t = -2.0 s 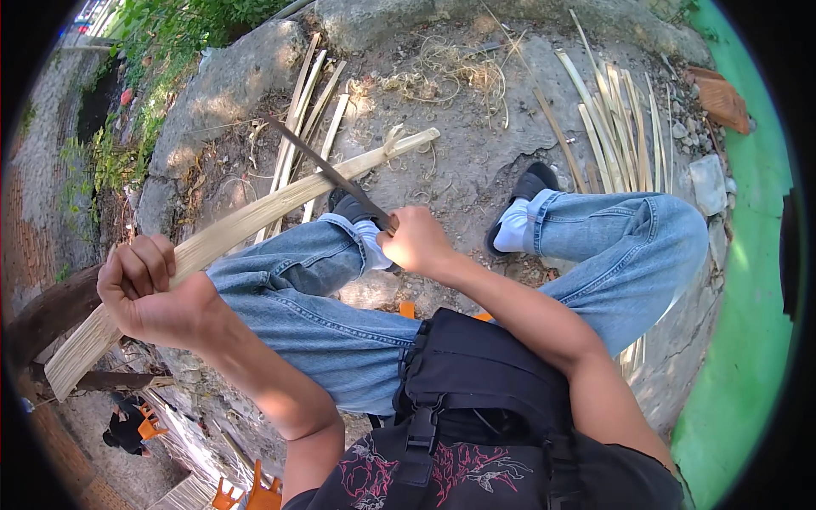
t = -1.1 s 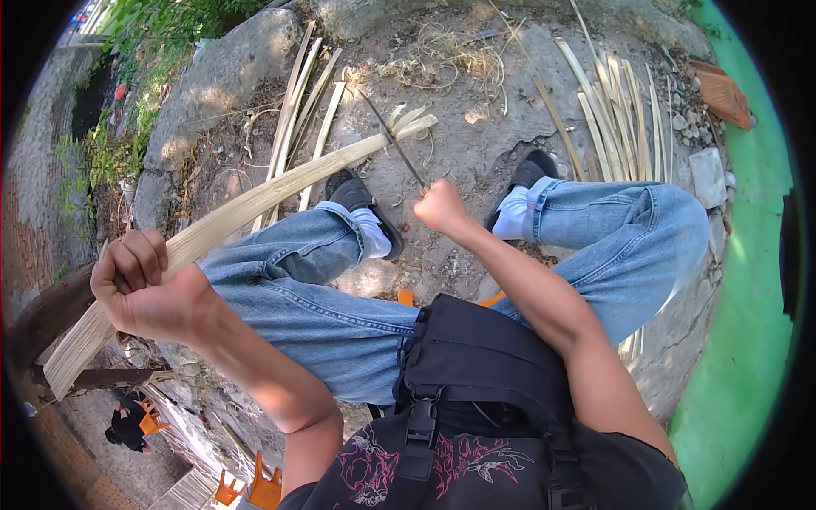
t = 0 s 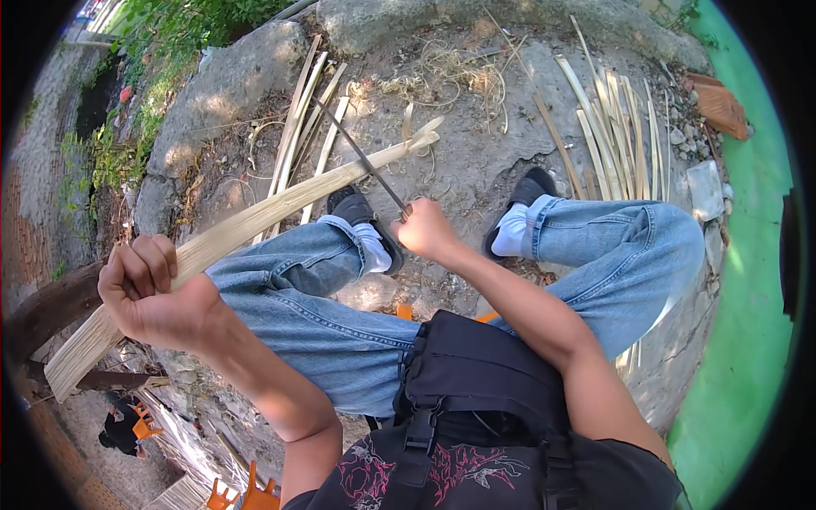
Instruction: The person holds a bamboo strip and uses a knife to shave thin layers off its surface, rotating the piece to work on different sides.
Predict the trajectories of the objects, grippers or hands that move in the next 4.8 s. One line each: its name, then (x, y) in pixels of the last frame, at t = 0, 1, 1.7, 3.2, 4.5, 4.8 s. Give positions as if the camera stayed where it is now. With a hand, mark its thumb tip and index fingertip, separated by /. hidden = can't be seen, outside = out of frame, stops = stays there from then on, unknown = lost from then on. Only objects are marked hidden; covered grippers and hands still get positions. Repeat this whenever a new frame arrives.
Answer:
long dark-bladed knife: (371, 170) (389, 171) (345, 186) (348, 183) (436, 179) (334, 181)
left hand: (107, 247)/(130, 291) (117, 263)/(134, 303) (107, 257)/(128, 298) (107, 248)/(127, 292) (107, 244)/(128, 290) (103, 254)/(125, 302)
right hand: (399, 222)/(409, 222) (402, 222)/(413, 226) (408, 226)/(414, 225) (407, 227)/(410, 223) (445, 211)/(452, 209) (381, 232)/(390, 226)

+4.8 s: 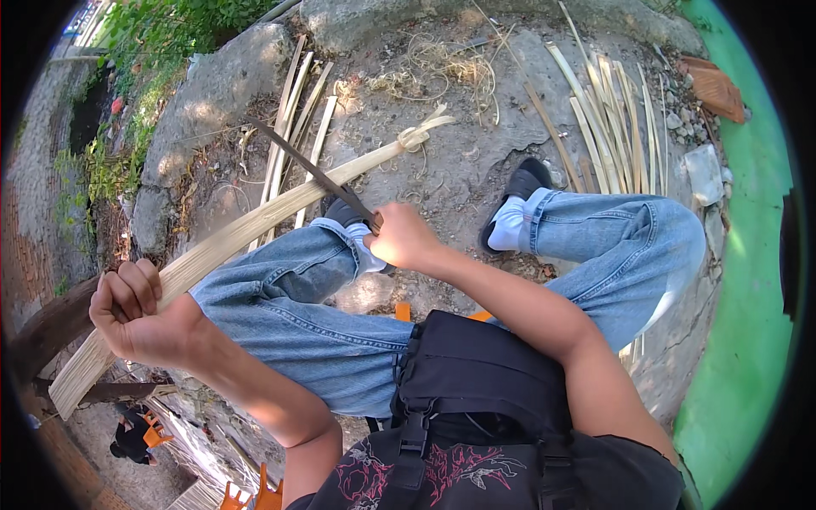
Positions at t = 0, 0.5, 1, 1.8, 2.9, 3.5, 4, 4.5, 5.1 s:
wide tapered bamboo strip: (229, 237) (232, 234) (228, 235) (228, 234) (216, 243) (210, 255) (218, 251) (207, 255) (213, 248)
long dark-bladed knife: (326, 182) (363, 167) (417, 165) (363, 168) (430, 175) (356, 204) (363, 194) (335, 196) (378, 191)
left hand: (97, 275)/(122, 320) (97, 269)/(122, 312) (100, 274)/(123, 317) (95, 272)/(119, 313) (86, 370)/(100, 298) (73, 387)/(99, 319) (77, 392)/(98, 326) (76, 389)/(101, 319) (75, 383)/(104, 314)
right hand: (376, 232)/(384, 226) (393, 222)/(400, 219) (428, 212)/(433, 211) (395, 223)/(403, 217) (432, 215)/(445, 221) (405, 240)/(411, 234) (402, 239)/(407, 236) (395, 241)/(398, 237) (405, 238)/(411, 238)

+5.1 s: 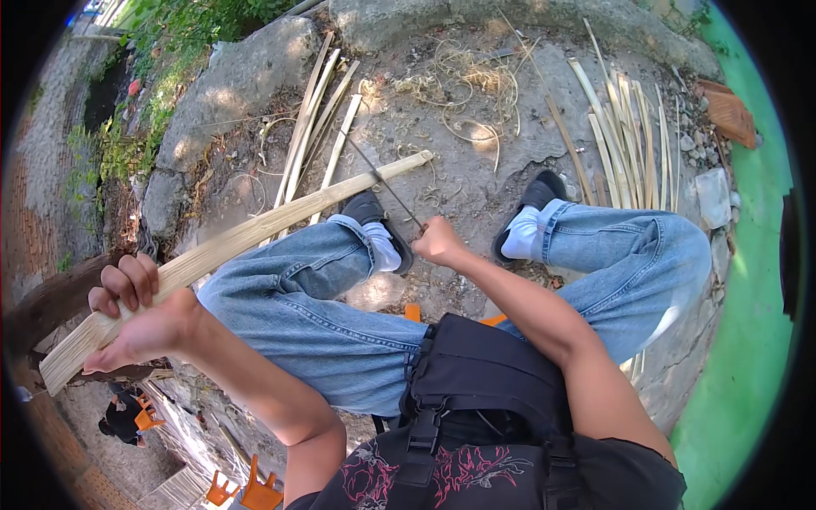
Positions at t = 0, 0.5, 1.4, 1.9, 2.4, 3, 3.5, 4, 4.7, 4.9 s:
long dark-bladed knife: (393, 194) (388, 189) (424, 188) (395, 187) (412, 182) (426, 178) (419, 182) (427, 176) (424, 184) (443, 180)
left hand: (79, 371)/(114, 301) (75, 381)/(104, 308) (81, 377)/(107, 307) (71, 390)/(105, 315) (67, 377)/(105, 308) (72, 369)/(109, 297) (77, 373)/(107, 309) unknown
right hand: (417, 242)/(423, 242) (415, 241)/(419, 241) (422, 233)/(430, 234) (422, 230)/(429, 231) (432, 219)/(439, 220) (441, 222)/(448, 221) (428, 228)/(432, 225) (442, 220)/(447, 222) (451, 224)/(454, 222) (464, 220)/(466, 219)

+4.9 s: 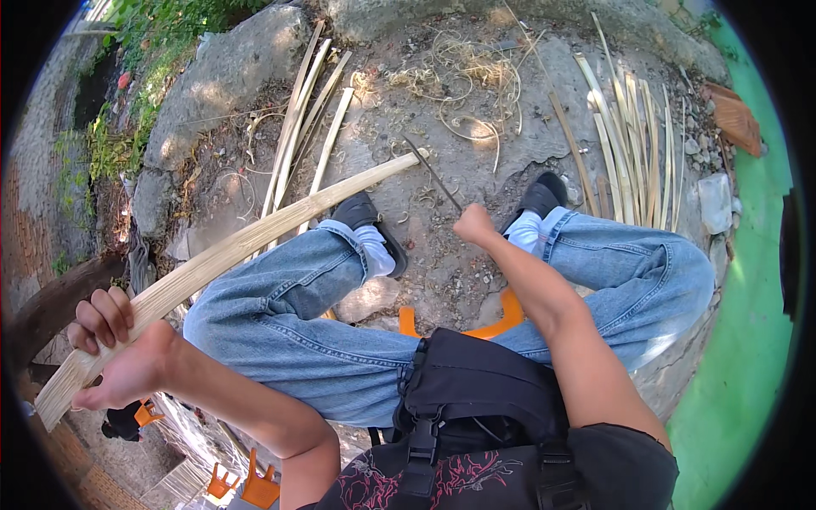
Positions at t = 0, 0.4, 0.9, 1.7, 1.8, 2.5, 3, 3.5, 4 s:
wide tapered bamboo strip: (222, 255) (222, 264) (228, 259) (232, 269) (235, 269) (204, 297) (208, 301) (218, 297) (219, 298)
long dark-bladed knife: (437, 180) (406, 185) (421, 180) (440, 194) (443, 193) (385, 190) (358, 215) (347, 204) (361, 198)
left hand: (71, 402)/(93, 342) (76, 411)/(95, 361) (78, 412)/(96, 362) (75, 417)/(95, 370) (74, 419)/(95, 375) unknown
right hand: (459, 221)/(461, 220) (444, 222)/(446, 222) (441, 220)/(442, 219) (458, 236)/(463, 233) (457, 237)/(464, 234) (396, 235)/(395, 241) (406, 242)/(410, 237) (387, 240)/(390, 236) (400, 232)/(404, 231)

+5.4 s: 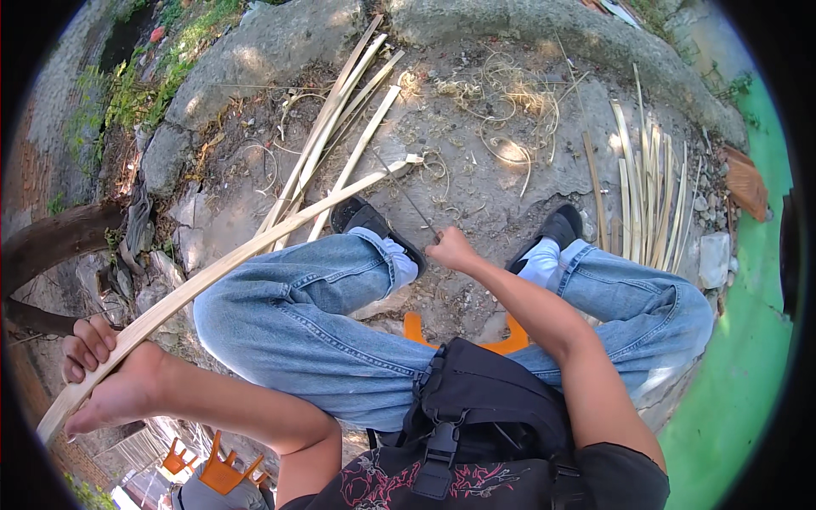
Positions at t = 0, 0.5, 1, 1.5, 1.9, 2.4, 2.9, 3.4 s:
wide tapered bamboo strip: (217, 268) (201, 268) (176, 301) (161, 314) (144, 320) (120, 298) (192, 251) (230, 246)
long dark-bladed knife: (412, 204) (436, 194) (416, 195) (426, 190) (428, 185) (520, 206) (471, 184) (453, 184)
left hand: (70, 440)/(79, 363) (56, 414)/(75, 356) unknown
right hand: (428, 246)/(436, 244) (455, 231)/(467, 231) (434, 202)/(445, 234) (442, 203)/(458, 235) (446, 200)/(459, 234) (521, 231)/(551, 251) (492, 243)/(520, 251) (490, 251)/(520, 247)

